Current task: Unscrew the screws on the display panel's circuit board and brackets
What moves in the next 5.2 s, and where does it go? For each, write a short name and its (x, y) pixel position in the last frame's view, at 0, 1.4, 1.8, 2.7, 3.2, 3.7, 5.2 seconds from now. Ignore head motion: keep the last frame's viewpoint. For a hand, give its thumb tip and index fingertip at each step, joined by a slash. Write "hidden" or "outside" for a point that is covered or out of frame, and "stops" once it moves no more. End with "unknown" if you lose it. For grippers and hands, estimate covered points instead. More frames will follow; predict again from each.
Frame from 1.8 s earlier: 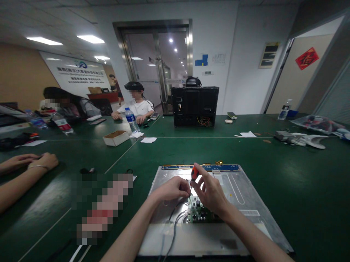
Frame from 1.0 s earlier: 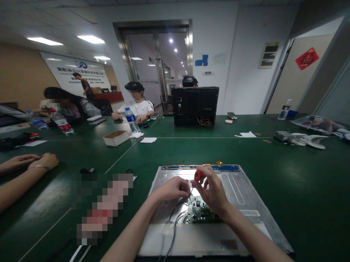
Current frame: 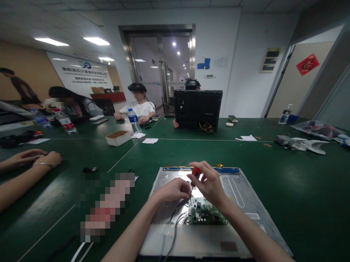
right hand: (189, 175)/(189, 168) (195, 180)/(190, 165) (194, 178)/(192, 164) (196, 178)/(195, 164) (197, 178)/(194, 164) (197, 177)/(194, 163) (194, 177)/(194, 165)

